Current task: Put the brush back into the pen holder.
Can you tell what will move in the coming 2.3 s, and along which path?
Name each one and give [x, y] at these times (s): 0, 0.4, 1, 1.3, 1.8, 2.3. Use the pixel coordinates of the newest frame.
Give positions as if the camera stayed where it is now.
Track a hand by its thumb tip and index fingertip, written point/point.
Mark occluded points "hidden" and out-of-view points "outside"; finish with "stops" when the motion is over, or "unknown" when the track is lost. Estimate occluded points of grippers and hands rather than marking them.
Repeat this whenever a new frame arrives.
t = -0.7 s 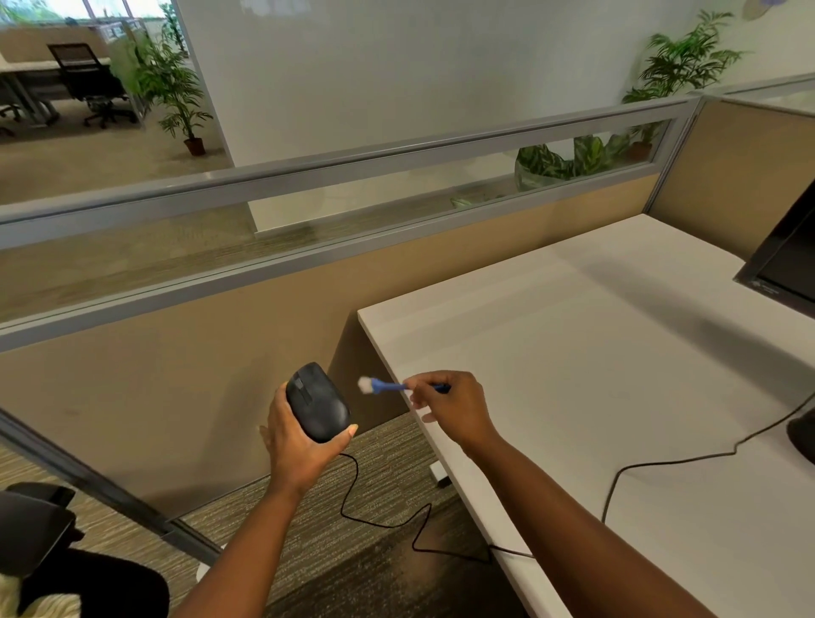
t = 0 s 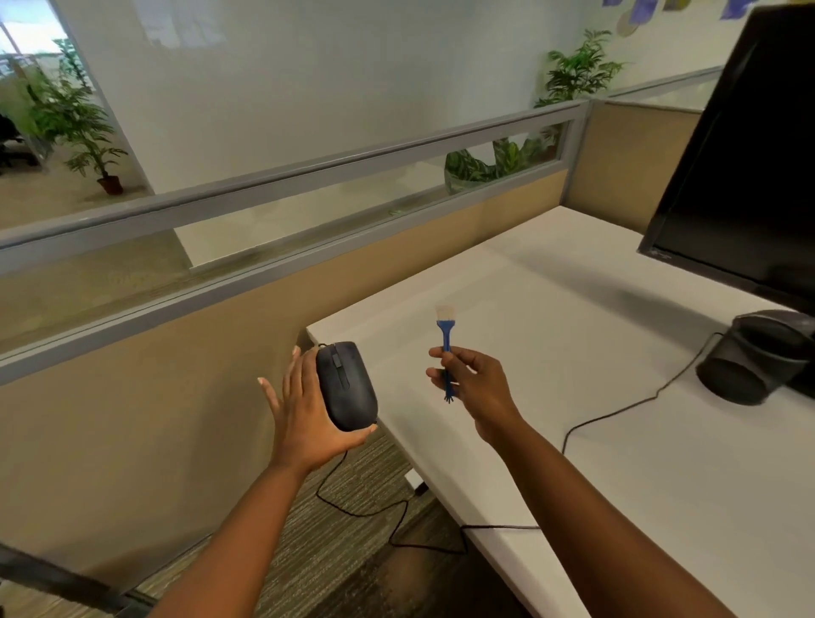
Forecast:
black wired computer mouse: [346, 385] [458, 338] [592, 346] [618, 362] stops
small blue brush with white bristles: [447, 353] [601, 334] [774, 339] [807, 348] outside outside
left hand: [376, 427]/[317, 348] [477, 384]/[437, 294] [591, 387]/[588, 300] [613, 401]/[624, 321] [607, 401]/[623, 330] [598, 394]/[625, 328]
right hand: [443, 352]/[431, 351] [601, 334]/[594, 324] [767, 338]/[772, 332] [800, 346]/[804, 343] outside outside

